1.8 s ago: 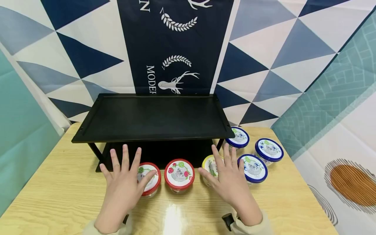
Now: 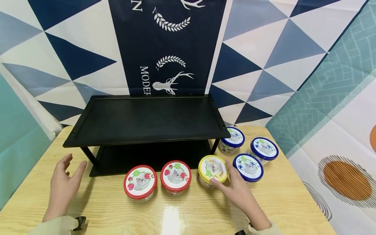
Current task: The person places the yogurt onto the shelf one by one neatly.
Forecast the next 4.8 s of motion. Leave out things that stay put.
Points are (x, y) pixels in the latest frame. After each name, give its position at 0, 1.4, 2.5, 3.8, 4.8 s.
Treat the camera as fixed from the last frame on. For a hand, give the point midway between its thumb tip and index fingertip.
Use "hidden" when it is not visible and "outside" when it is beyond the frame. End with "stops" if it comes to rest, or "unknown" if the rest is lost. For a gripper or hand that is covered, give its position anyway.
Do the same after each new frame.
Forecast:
yogurt tub with yellow lid: (212, 172) (212, 172) (213, 172) (218, 171) (223, 160)
left hand: (81, 158) (89, 147) stops
right hand: (225, 168) (220, 175) (219, 175) (224, 172) (229, 161)

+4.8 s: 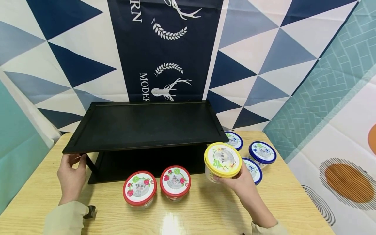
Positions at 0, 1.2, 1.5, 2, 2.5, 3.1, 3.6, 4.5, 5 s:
yogurt tub with yellow lid: (222, 163) (221, 155) (221, 152) (221, 147) (220, 141) (216, 132) (213, 126) (199, 122) (191, 121)
right hand: (228, 164) (225, 156) (225, 153) (226, 148) (224, 142) (220, 132) (217, 126) (203, 122) (197, 121)

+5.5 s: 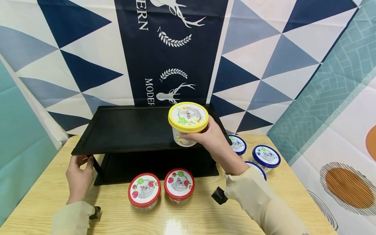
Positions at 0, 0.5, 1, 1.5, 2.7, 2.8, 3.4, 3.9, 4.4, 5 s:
yogurt tub with yellow lid: (188, 123) (180, 121) (176, 120) (168, 119) (150, 117) (149, 118) (141, 117) (131, 117) (128, 118) (122, 119)
right hand: (194, 122) (187, 120) (183, 119) (174, 118) (158, 116) (157, 116) (149, 116) (138, 115) (135, 116) (130, 116)

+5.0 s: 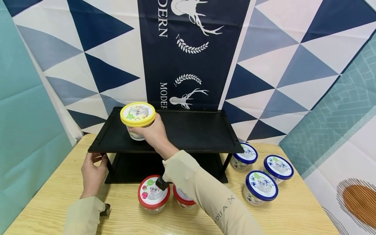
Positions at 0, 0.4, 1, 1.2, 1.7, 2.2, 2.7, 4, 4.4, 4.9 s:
yogurt tub with yellow lid: (138, 120) (135, 121) (132, 123) stops
right hand: (145, 118) (143, 119) (139, 121) (139, 122) (139, 122) (138, 122) (139, 122) (176, 122) (197, 129) (209, 136)

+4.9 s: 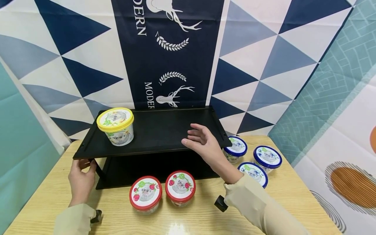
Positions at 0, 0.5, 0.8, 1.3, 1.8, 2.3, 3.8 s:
right hand: (194, 132) (203, 137) (207, 142) (210, 156) (210, 170) (207, 175) (195, 185)

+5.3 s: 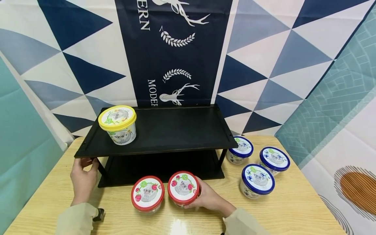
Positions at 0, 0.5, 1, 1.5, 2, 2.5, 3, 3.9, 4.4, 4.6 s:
yogurt tub with red lid: (183, 189) (186, 186) (193, 181) (194, 180) (194, 180) (195, 178) (197, 177) (198, 175) (197, 172) (195, 170)
right hand: (190, 188) (194, 186) (201, 182) (202, 181) (203, 180) (203, 179) (206, 177) (207, 175) (205, 172) (204, 170)

